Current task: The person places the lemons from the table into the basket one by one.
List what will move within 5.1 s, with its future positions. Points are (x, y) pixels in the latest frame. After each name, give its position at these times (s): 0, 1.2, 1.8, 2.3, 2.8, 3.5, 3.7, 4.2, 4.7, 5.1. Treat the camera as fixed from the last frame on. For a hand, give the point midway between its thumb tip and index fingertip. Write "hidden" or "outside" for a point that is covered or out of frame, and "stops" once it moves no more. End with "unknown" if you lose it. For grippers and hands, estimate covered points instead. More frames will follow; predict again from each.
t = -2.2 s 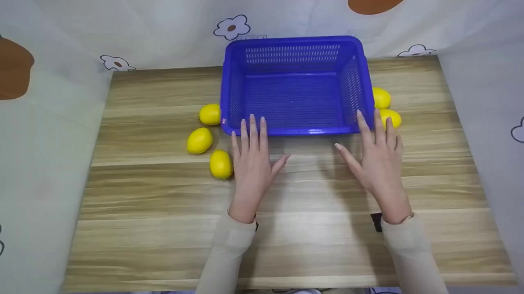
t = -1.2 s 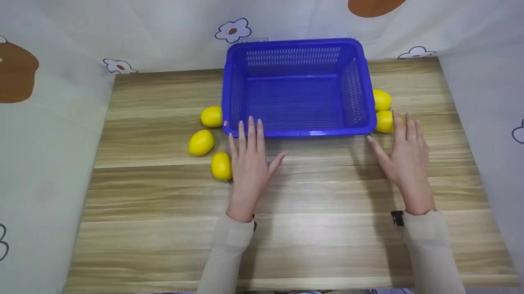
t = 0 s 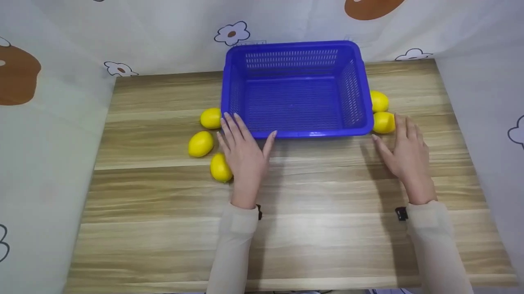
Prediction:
yellow lemon: (384, 123) (384, 123) (384, 122) (383, 122) (383, 123) (383, 124) (384, 124) (388, 126) (390, 120) (393, 113)
right hand: (383, 126) (382, 123) (381, 120) (379, 121) (377, 124) (379, 125) (379, 125) (384, 125) (385, 119) (389, 112)

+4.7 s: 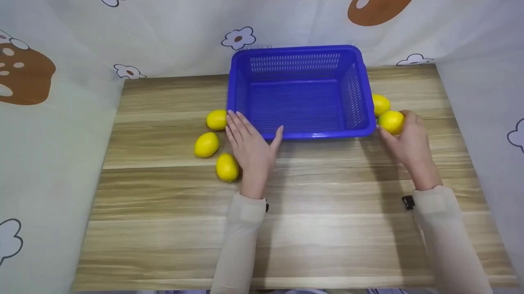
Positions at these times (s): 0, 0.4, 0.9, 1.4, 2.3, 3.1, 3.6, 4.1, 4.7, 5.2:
yellow lemon: (391, 122) (395, 115) (393, 108) (390, 103) (384, 98) (378, 93) (368, 90) (354, 87) (346, 85) (340, 82)
right hand: (387, 122) (391, 114) (387, 108) (383, 103) (376, 99) (368, 94) (360, 88) (347, 87) (339, 84) (332, 81)

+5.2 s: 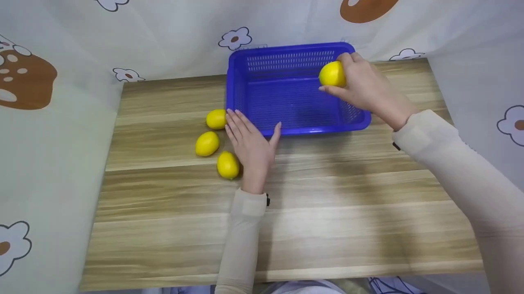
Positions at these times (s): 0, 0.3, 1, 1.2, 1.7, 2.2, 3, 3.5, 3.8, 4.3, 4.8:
yellow lemon: (333, 75) (331, 71) (326, 66) (290, 122) stops
right hand: (327, 77) (324, 73) (318, 66) (316, 63) (320, 66) (323, 68) (330, 75) (335, 79) (340, 81) (348, 84) (361, 87)

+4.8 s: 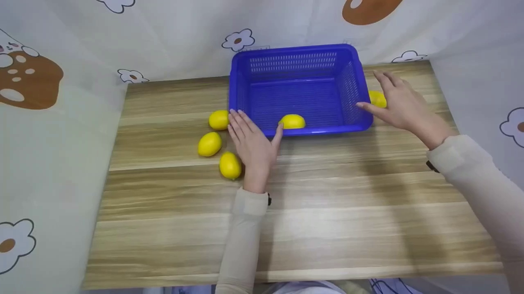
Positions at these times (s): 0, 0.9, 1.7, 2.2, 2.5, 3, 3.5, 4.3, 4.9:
right hand: (363, 88) (375, 87) (377, 88) unknown

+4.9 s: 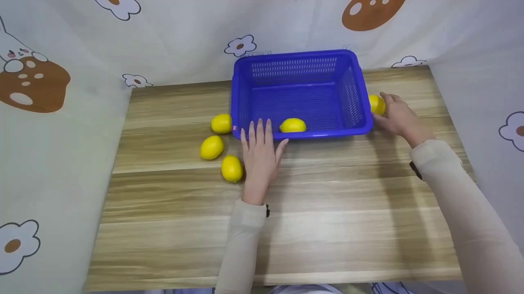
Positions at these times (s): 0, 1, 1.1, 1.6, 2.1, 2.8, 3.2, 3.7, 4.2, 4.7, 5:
yellow lemon: (376, 105) (374, 105) (374, 105) (373, 105) (373, 105) (374, 105) (375, 103) (379, 101) (385, 96) (389, 88) (387, 86)
right hand: (373, 105) (369, 105) (368, 105) (367, 107) (367, 107) (369, 107) (371, 106) (376, 103) (381, 97) (385, 89) (382, 87)

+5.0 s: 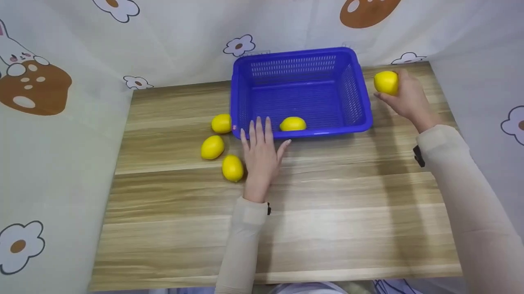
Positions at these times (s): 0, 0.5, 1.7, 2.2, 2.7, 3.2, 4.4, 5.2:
yellow lemon: (386, 82) (383, 76) (375, 65) (374, 61) (370, 58) (361, 55) (340, 55) (333, 53)
right hand: (382, 84) (378, 78) (370, 68) (369, 63) (364, 60) (356, 57) (336, 58) (329, 56)

